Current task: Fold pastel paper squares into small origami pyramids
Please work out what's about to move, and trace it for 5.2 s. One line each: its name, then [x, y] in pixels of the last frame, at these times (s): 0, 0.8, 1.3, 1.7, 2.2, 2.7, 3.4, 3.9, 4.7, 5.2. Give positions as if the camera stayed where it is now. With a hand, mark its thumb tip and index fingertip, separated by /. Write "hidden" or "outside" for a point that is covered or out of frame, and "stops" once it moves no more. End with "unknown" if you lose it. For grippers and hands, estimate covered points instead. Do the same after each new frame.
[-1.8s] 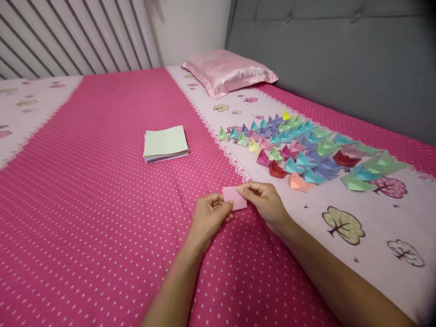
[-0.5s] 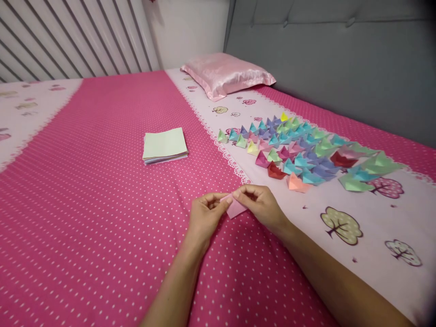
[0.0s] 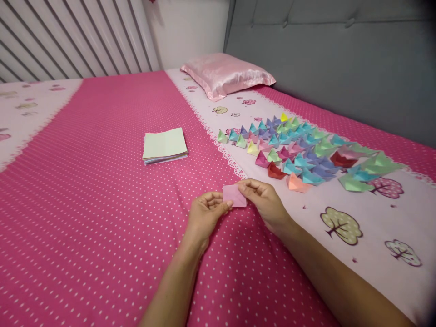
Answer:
pink origami paper: [234, 195] [233, 197] [227, 193] [230, 199] [230, 200] [232, 192] [225, 195] [229, 201] [240, 200] [226, 196]
left hand: [237, 202]/[230, 199] [238, 202]/[232, 197] [233, 196]/[223, 186] [231, 196]/[232, 196] [226, 193]/[230, 193] [236, 200]/[236, 201] [224, 193]/[228, 196] [228, 197]/[233, 197] [241, 203]/[242, 196] [233, 194]/[239, 194]
right hand: [239, 186]/[237, 190] [236, 190]/[233, 194] [235, 194]/[227, 193] [234, 196]/[229, 199] [233, 197]/[230, 201] [235, 192]/[233, 193] [227, 206]/[225, 194] [230, 201]/[227, 192] [241, 196]/[229, 192] [235, 202]/[219, 189]

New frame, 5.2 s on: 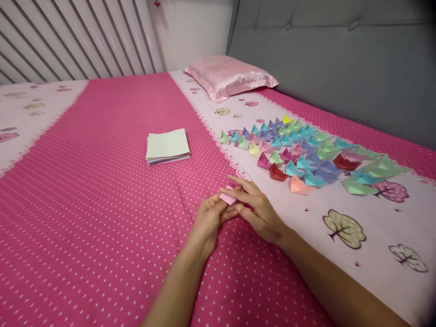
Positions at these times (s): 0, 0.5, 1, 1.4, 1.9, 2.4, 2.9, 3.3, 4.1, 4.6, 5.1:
pink origami paper: [228, 196] [235, 195] [237, 200] [237, 202] [239, 204] [232, 196] [231, 196] [229, 196] [228, 203] stops
left hand: [236, 195]/[242, 195] [245, 204]/[246, 198] [247, 204]/[248, 209] [248, 204]/[247, 212] [250, 207]/[246, 215] [241, 200]/[242, 201] [233, 198]/[230, 194] [231, 196]/[229, 193] [233, 204]/[236, 202] [230, 205]/[232, 205] [229, 204]/[232, 204]
right hand: [237, 203]/[221, 189] [235, 198]/[231, 180] [234, 198]/[241, 203] [236, 194]/[244, 205] [238, 191]/[248, 204] [239, 188]/[236, 191] [235, 195]/[235, 193] [232, 197]/[232, 197] [234, 201]/[232, 202] stops

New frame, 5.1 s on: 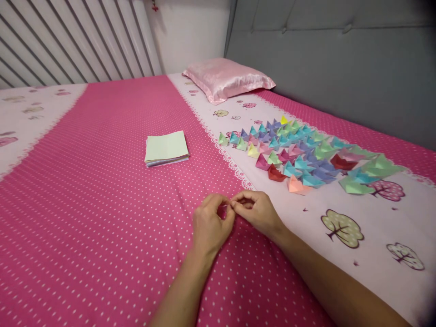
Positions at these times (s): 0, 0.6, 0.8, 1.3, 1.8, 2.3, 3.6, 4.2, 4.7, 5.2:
left hand: [227, 206]/[231, 206] [226, 208]/[231, 208] [224, 208]/[230, 208] [217, 205]/[220, 203] [221, 205]/[226, 202] [227, 204]/[227, 205] [225, 204]/[225, 197] stops
right hand: [233, 205]/[231, 205] [236, 208]/[233, 208] [237, 207]/[234, 207] [241, 204]/[237, 201] [238, 207]/[234, 205] [241, 204]/[240, 202] [238, 202]/[234, 198] [238, 206]/[228, 202] [238, 202]/[237, 199] [237, 205]/[235, 200]

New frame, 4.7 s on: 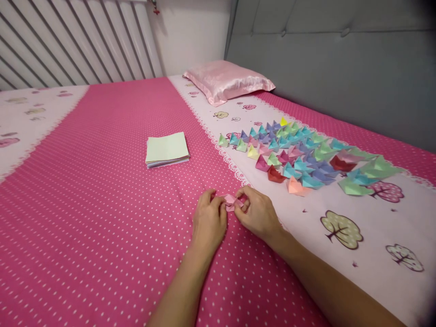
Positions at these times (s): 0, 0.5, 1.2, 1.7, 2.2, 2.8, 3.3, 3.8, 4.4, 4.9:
pink origami paper: [230, 203] [230, 203] [230, 202] [230, 208] [231, 212] [231, 213] [232, 214] [231, 214] [232, 213] [231, 205]
left hand: [222, 204]/[226, 200] [223, 204]/[226, 200] [225, 206]/[227, 200] [224, 210]/[230, 208] [224, 210]/[231, 208] [226, 210]/[231, 210] [227, 209]/[229, 211] [226, 209]/[229, 214] [212, 198]/[214, 190] [206, 191]/[201, 184]
right hand: [238, 203]/[237, 200] [237, 206]/[235, 201] [232, 202]/[232, 201] [231, 207]/[232, 211] [237, 210]/[231, 211] [234, 210]/[233, 214] [238, 211]/[239, 217] [237, 210]/[237, 217] [242, 222]/[237, 205] [247, 210]/[238, 213]

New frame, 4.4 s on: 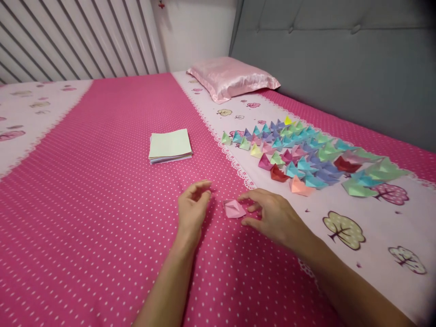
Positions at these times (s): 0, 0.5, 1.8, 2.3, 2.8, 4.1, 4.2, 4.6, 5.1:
pink origami paper: [234, 210] [234, 202] [332, 193] stops
left hand: [215, 195]/[217, 186] [209, 187]/[204, 180] unknown
right hand: [244, 219]/[239, 202] [250, 207]/[241, 210] [390, 235]/[390, 215] [391, 268]/[389, 245] [385, 268]/[382, 246] [144, 161]/[152, 149] [144, 163]/[153, 151] stops

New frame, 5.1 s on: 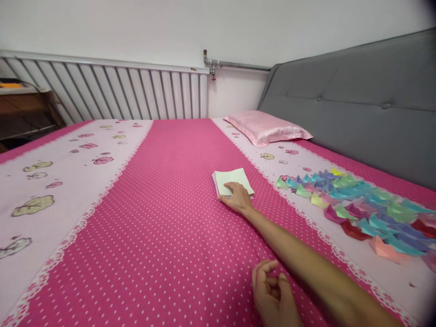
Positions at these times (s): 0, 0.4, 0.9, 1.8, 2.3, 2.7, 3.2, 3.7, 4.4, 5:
pale green paper square: [232, 181] [232, 181] [234, 180] [294, 244] [292, 259] [282, 261] [292, 261] [268, 243] [276, 257] [273, 259]
left hand: [281, 271]/[274, 263] [280, 274]/[276, 264] [282, 273]/[277, 260] [260, 268]/[246, 254] [277, 279]/[269, 250] [286, 279]/[269, 250] [284, 266]/[260, 244] [295, 280]/[280, 252] [279, 279]/[262, 248] [278, 279]/[260, 250]
right hand: [220, 196]/[224, 185] [223, 196]/[224, 187] [224, 192]/[225, 186] [288, 275]/[277, 264] [273, 257]/[264, 233] [278, 245]/[278, 223] [284, 226]/[279, 214] [286, 233]/[289, 234] [275, 269]/[257, 238] [263, 255]/[253, 231]

